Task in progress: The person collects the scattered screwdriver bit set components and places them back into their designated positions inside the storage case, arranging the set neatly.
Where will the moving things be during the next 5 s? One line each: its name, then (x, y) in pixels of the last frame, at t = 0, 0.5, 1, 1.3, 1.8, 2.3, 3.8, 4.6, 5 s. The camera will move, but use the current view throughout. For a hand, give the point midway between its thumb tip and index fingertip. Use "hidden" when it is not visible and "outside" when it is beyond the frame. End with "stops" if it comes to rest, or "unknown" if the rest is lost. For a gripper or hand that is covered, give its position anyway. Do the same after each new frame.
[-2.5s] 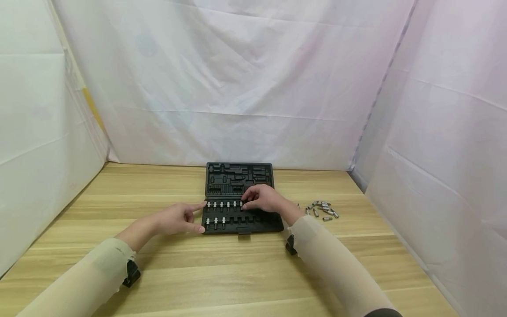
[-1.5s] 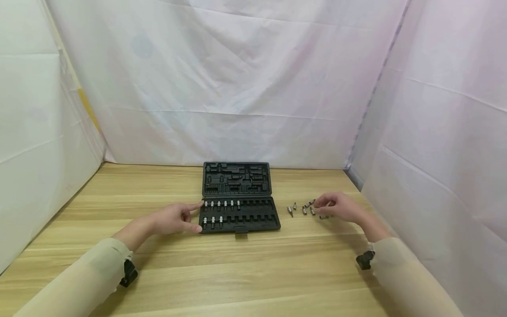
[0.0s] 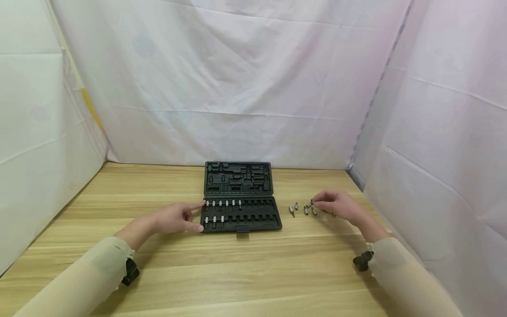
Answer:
silver socket screwdriver bit: (314, 204) (296, 198) (279, 193) (269, 193) (255, 196) (247, 201) stops
right hand: (315, 204) (296, 195) (280, 192) (269, 191) (254, 196) (246, 201) (247, 203) stops

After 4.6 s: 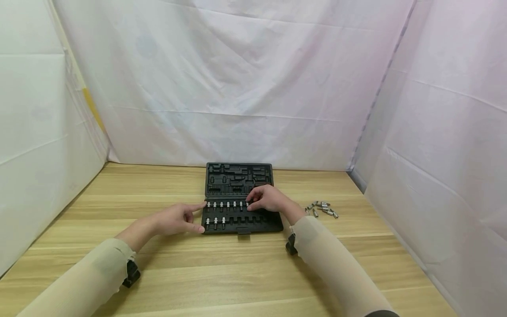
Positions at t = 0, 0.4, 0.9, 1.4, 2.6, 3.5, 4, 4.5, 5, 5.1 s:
silver socket screwdriver bit: (293, 213) (293, 213) (293, 213) (293, 213) (295, 211) (281, 196) (268, 196) (258, 198) (255, 200) (255, 200)
right hand: (247, 206) (248, 206) (256, 200) (293, 200) (295, 215) (281, 197) (267, 196) (258, 200) (253, 201) (254, 201)

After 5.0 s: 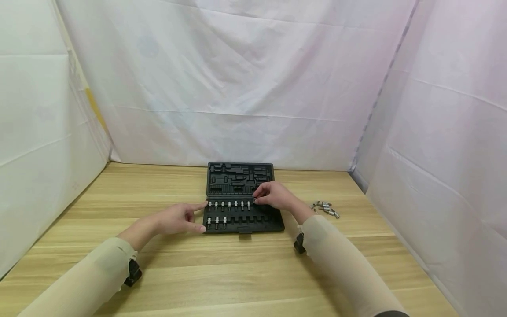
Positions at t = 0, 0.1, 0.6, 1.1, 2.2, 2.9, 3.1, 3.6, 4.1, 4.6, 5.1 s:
right hand: (255, 200) (255, 200) (255, 203) (255, 201) (252, 198) (252, 198) (252, 198) (256, 193) (288, 196) (310, 210) (310, 217)

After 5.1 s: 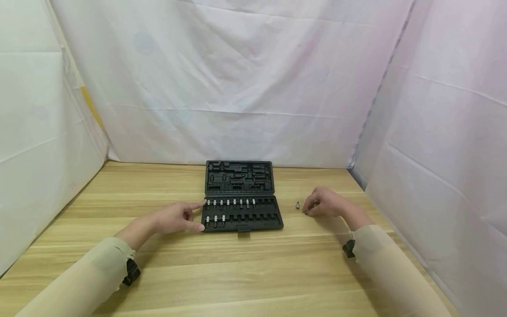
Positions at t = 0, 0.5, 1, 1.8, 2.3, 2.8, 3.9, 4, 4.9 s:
silver socket screwdriver bit: (307, 211) (299, 205) (279, 196) (262, 198) (260, 200) (260, 203) stops
right hand: (309, 215) (299, 207) (276, 198) (261, 199) (261, 201) (260, 204) stops

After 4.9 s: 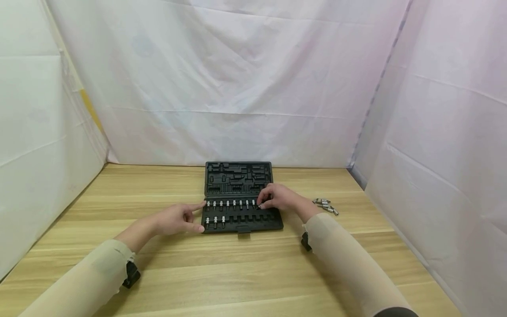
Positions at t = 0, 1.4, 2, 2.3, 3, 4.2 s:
right hand: (260, 207) (262, 197) (259, 201) (260, 202) (257, 196) (258, 197)

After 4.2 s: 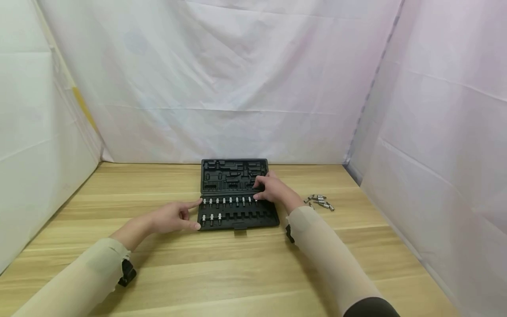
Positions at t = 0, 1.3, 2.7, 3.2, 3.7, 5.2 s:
silver socket screwdriver bit: hidden hidden (311, 207) (305, 205) (287, 200) (264, 197)
right hand: (254, 194) (267, 188) (313, 210) (307, 206) (289, 202) (264, 196)

